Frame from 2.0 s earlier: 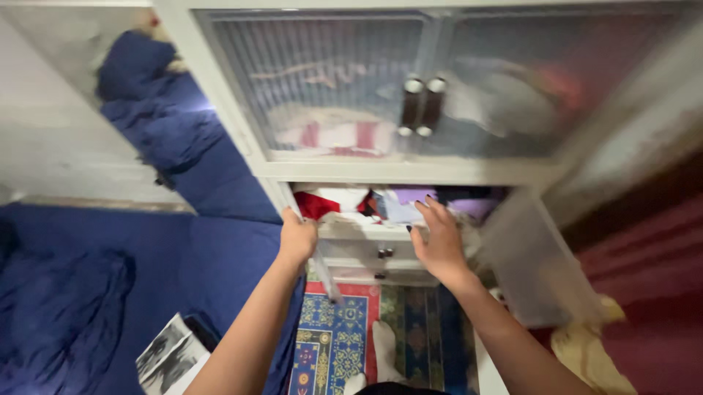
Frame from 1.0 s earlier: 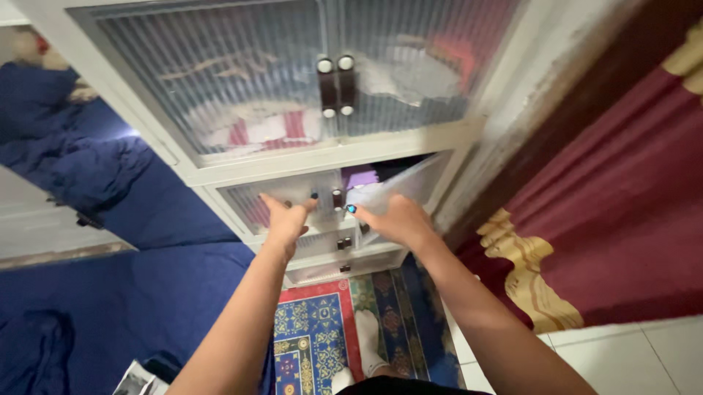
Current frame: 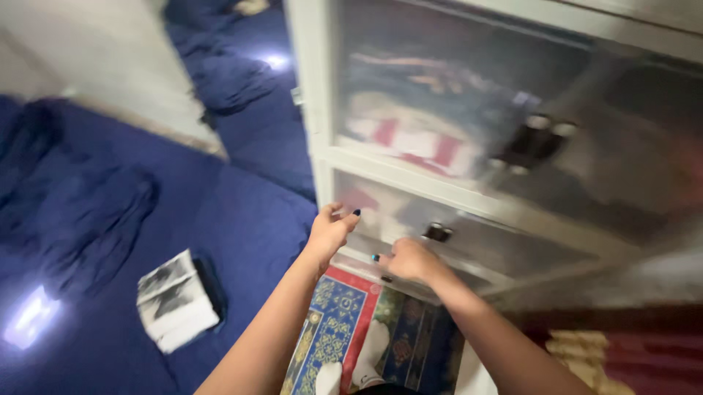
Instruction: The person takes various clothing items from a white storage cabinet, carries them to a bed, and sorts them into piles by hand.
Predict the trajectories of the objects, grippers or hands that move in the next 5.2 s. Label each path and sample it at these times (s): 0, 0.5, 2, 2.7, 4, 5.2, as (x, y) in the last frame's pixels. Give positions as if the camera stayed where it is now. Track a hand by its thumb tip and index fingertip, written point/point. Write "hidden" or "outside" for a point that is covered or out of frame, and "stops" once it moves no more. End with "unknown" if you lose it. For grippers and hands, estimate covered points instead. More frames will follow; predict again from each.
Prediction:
stack of folded clothes with face-print shirt on top: (178, 301) (178, 301) (178, 301) (148, 323) (101, 318) (225, 325)
left hand: (355, 217)/(342, 205) (209, 307)/(206, 302) (83, 387)/outside (147, 346)/(131, 359) (82, 336)/(110, 331) (169, 302)/(217, 295)
right hand: (380, 257)/(397, 262) (268, 281)/(272, 273) (157, 312)/(182, 286) (182, 307)/(208, 295) (162, 286)/(159, 294) (275, 331)/(277, 313)

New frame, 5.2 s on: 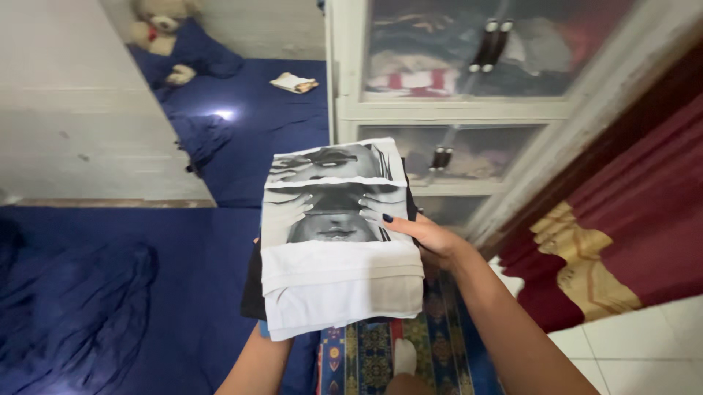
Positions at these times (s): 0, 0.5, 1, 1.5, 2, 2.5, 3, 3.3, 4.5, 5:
small ribbed translucent cabinet door (left-hinged): (404, 148) (404, 148) (404, 148) (404, 148) (404, 148) (404, 148) (404, 148) (404, 148) (389, 173) (373, 164)
small ribbed translucent cabinet door (right-hinged): (489, 151) (505, 157) (529, 150) (568, 171) (606, 167) stops
stack of folded clothes with face-print shirt on top: (338, 236) (391, 213) (415, 211) (445, 223) (511, 211) (523, 181) (516, 176) (521, 176) (517, 187) (496, 187)
left hand: (279, 229)/(316, 218) (355, 225)/(382, 228) (383, 224)/(406, 226) (407, 216)/(431, 223) (448, 182)/(475, 190) (469, 155)/(480, 160) (478, 150)/(488, 154) (489, 143)/(496, 154) (435, 184)/(405, 195) (415, 193)/(433, 210)
right hand: (390, 220)/(376, 218) (468, 165)/(458, 173) (476, 170)/(485, 173) (553, 217)/(552, 230) (565, 210)/(543, 211) (564, 182)/(544, 184) (541, 171)/(528, 176) (547, 172)/(532, 176) (547, 179)/(534, 186) (541, 168)/(527, 181)

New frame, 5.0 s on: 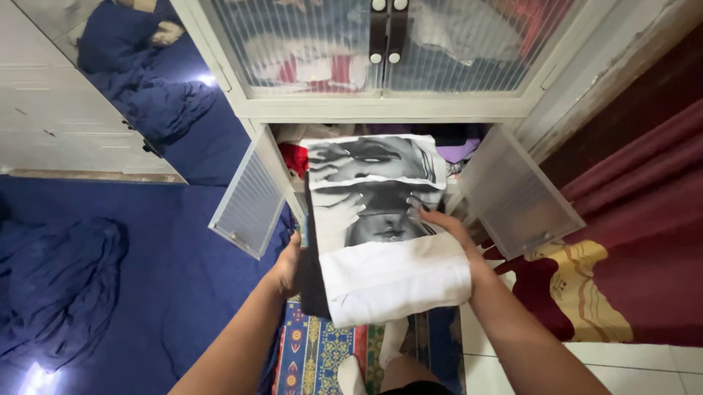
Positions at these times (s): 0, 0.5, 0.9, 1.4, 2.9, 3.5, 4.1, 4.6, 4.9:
small ribbed translucent cabinet door (left-hinged): (250, 197) (250, 197) (250, 197) (250, 197) (250, 197) (250, 197) (250, 197) (246, 176) (260, 177)
small ribbed translucent cabinet door (right-hinged): (516, 192) (516, 192) (516, 192) (516, 192) (516, 192) (516, 192) (516, 192) (469, 160) (438, 168)
stack of folded clothes with face-print shirt on top: (382, 228) (377, 218) (364, 208) (365, 196) hidden (378, 134) (397, 120) stops
left hand: (300, 229)/(328, 245) (298, 174)/(325, 174) (279, 173)/(319, 173) (316, 177)/(332, 178) (363, 124)/(357, 125) (354, 124)/(348, 126) (318, 149)/(316, 138) (242, 173)/(217, 152) (276, 183)/(259, 179)
right hand: (424, 213)/(411, 225) (419, 201)/(406, 214) (395, 174)/(387, 183) (412, 131)/(419, 128) (429, 77)/(440, 76) (394, 142)/(423, 113) (411, 145)/(413, 130) (486, 152)/(513, 136) (423, 185)/(438, 188)

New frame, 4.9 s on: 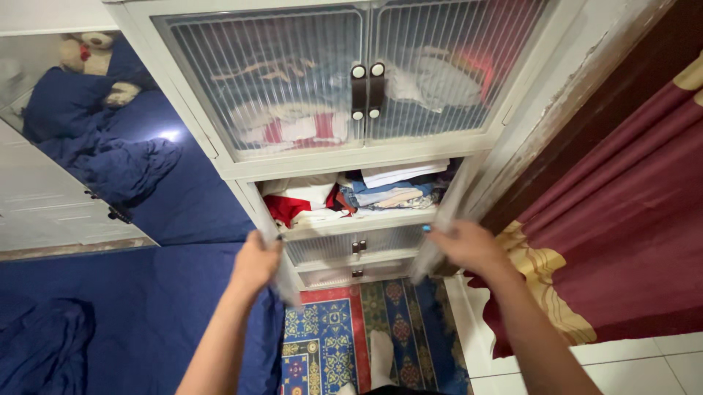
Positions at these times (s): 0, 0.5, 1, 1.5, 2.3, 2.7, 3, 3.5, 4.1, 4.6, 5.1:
small ribbed translucent cabinet door (left-hinged): (267, 236) (300, 211) (294, 238) stops
small ribbed translucent cabinet door (right-hinged): (448, 219) (420, 201) (398, 190) stops
large ribbed translucent cabinet door (left-hinged): (272, 82) (272, 82) (272, 82) (281, 127) (203, 128) (132, 149) stops
large ribbed translucent cabinet door (right-hinged): (445, 71) (445, 71) (445, 71) (469, 120) (518, 115) (551, 131) stops
black top: hidden hidden hidden hidden hidden hidden hidden hidden (421, 47) (421, 47) (403, 48)
left hand: (282, 239)/(263, 235) (342, 207)/(330, 202) (343, 189)/(342, 184) (368, 166)/(362, 146) (277, 220)/(240, 215) (213, 232)/(221, 240) (240, 228)/(231, 227) (305, 213)/(303, 204) (362, 140)/(366, 90) (359, 144)/(362, 102) (359, 146)/(360, 106)
right hand: (433, 235)/(445, 236) (364, 219)/(370, 203) (383, 184)/(380, 174) (377, 153)/(389, 144) (457, 185)/(487, 178) (485, 204)/(483, 208) (444, 212)/(442, 213) (408, 204)/(414, 188) (383, 126)/(411, 70) (394, 127)/(402, 93) (387, 78)/(438, 12)

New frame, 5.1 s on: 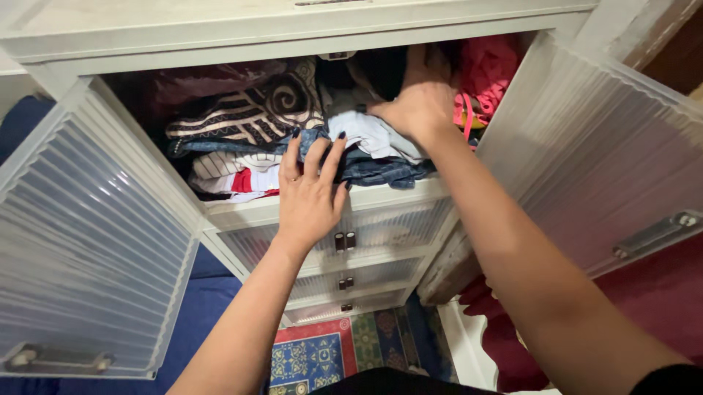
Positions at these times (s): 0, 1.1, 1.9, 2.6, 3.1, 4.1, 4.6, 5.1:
black top: (387, 71) (401, 150) (379, 156) (373, 198) (366, 263) outside outside hidden
brown garment: hidden (376, 202) (381, 159) (385, 117) (385, 117) (385, 117) hidden hidden
left hand: (345, 186)/(342, 141) (333, 169)/(335, 170) (360, 200)/(344, 177) (349, 234)/(349, 212) (349, 282)/(338, 261) outside unknown
right hand: (371, 106)/(423, 29) (423, 207)/(406, 160) (405, 213)/(443, 167) (403, 233)/(419, 227) (407, 272)/(418, 261) outside outside unknown

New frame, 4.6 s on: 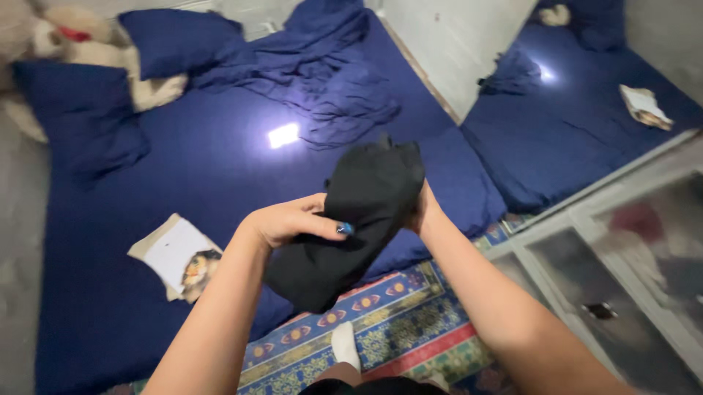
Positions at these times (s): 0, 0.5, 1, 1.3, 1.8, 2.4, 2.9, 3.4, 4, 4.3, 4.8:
black top: (354, 219) (265, 135) (257, 135) (269, 108) (283, 116) (263, 138) (282, 179) (289, 186) stops
left hand: (341, 229)/(363, 209) (228, 130)/(246, 128) (218, 99)/(237, 98) (229, 94)/(240, 84) (247, 119)/(252, 108) (237, 144)/(235, 135) (273, 219)/(278, 215) (277, 222)/(276, 220) (260, 189)/(265, 189) (287, 208)/(281, 204) (273, 195)/(260, 191)
right hand: (406, 154)/(375, 161) (300, 104)/(302, 92) (317, 103)/(308, 103) (305, 86)/(311, 77) (294, 75)/(299, 73) (272, 117)/(260, 116) (295, 202)/(296, 205) (311, 200)/(317, 189) (305, 164)/(299, 173) (297, 193)/(297, 186) (300, 180)/(302, 174)

